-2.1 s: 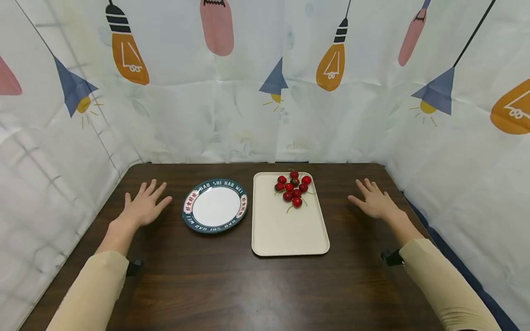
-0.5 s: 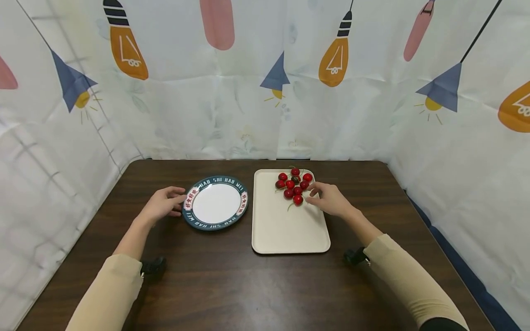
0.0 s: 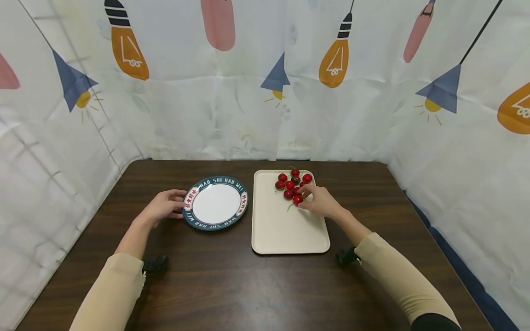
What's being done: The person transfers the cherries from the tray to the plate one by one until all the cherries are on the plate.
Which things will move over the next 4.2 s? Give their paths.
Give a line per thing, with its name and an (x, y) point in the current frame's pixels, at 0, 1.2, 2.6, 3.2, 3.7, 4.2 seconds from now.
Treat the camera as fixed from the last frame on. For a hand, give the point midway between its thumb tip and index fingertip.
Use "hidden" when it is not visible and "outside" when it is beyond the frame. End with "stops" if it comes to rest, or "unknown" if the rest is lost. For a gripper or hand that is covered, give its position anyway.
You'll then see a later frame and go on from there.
red cherry: (297, 200) (293, 197) (255, 199) (240, 201) (232, 206) (219, 207)
right hand: (291, 201) (286, 201) (246, 202) (231, 203) (229, 205) (241, 200)

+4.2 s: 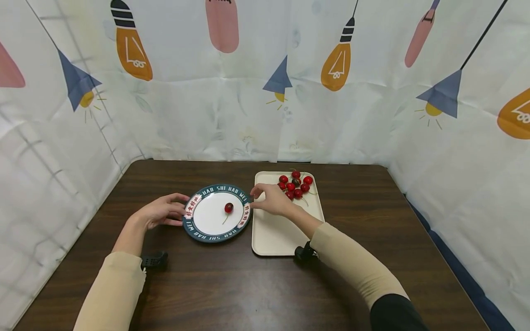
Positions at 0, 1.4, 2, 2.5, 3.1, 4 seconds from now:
red cherry: (305, 188) (305, 188) (305, 187) (305, 188) (306, 184) (284, 184)
right hand: (242, 201) (295, 191) (299, 188) (298, 189) (299, 185) (275, 185)

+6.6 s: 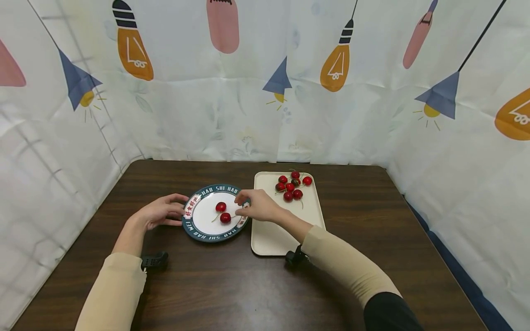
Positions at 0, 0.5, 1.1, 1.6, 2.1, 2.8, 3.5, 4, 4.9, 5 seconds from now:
red cherry: (297, 194) (297, 194) (297, 194) (297, 194) (297, 194) (297, 194) (299, 192) (297, 187) (270, 189) (268, 191)
right hand: (227, 209) (244, 208) (262, 205) (278, 200) (290, 193) (290, 194) (292, 192) (288, 189) (263, 190) (260, 191)

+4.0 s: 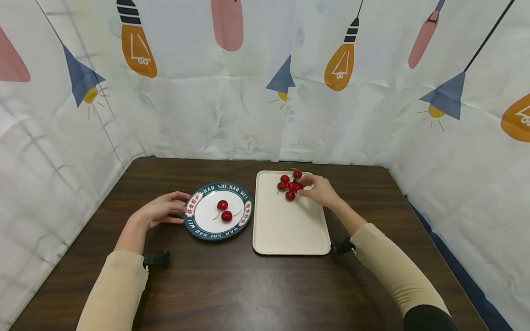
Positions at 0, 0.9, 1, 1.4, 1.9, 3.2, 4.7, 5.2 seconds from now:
red cherry: (299, 187) (273, 188) (270, 190) (259, 193) (246, 200) (233, 206) stops
right hand: (290, 188) (265, 189) (262, 190) (250, 195) (236, 202) (249, 199) (296, 186) (305, 181)

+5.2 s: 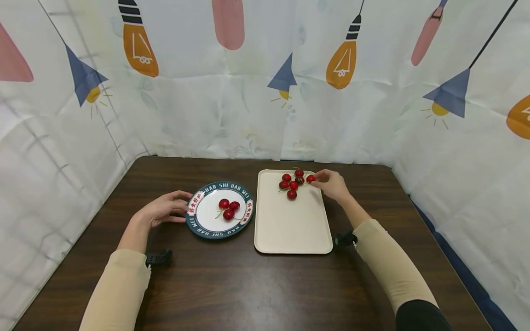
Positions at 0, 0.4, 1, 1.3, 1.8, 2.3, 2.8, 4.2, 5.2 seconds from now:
red cherry: (311, 179) (310, 179) (310, 180) (310, 180) (307, 177) (298, 177) (286, 179) (258, 197) (242, 212)
right hand: (306, 180) (306, 177) (302, 179) (302, 179) (300, 177) (290, 177) (278, 181) (249, 201) (233, 208)

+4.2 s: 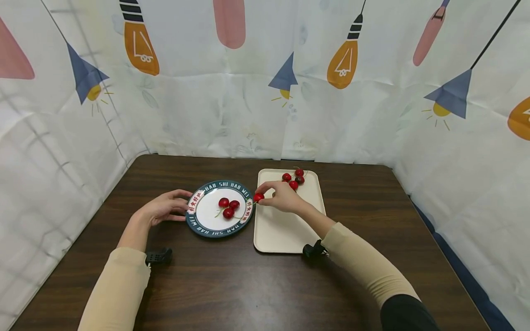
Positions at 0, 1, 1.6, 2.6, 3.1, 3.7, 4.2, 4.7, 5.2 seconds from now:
red cherry: (258, 197) (242, 211) (237, 208) stops
right hand: (249, 200) (233, 207) (245, 202) (276, 193) (285, 192) (283, 196) (284, 197) (284, 196) (284, 192)

